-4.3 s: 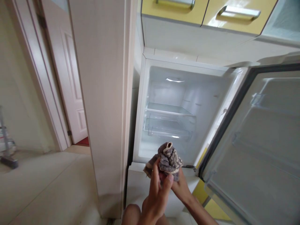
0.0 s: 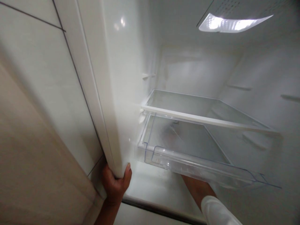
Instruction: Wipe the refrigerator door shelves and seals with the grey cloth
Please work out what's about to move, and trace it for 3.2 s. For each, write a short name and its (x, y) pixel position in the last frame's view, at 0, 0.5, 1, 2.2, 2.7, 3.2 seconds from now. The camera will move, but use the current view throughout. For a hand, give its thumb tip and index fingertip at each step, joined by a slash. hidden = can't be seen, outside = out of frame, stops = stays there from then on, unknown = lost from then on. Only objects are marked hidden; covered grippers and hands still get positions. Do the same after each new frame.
grey patterned cloth: hidden hidden (143, 164) (194, 174) (172, 167) (152, 161)
left hand: (128, 164)/(115, 163) (129, 163)/(116, 160) (130, 162)/(116, 157) (131, 161)/(120, 154) stops

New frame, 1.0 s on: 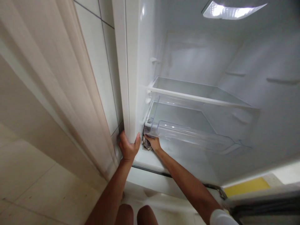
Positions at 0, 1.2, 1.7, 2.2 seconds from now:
grey patterned cloth: (147, 140) (189, 149) (171, 144) (154, 139)
right hand: (145, 131)/(147, 131) (193, 146)/(194, 147) unknown

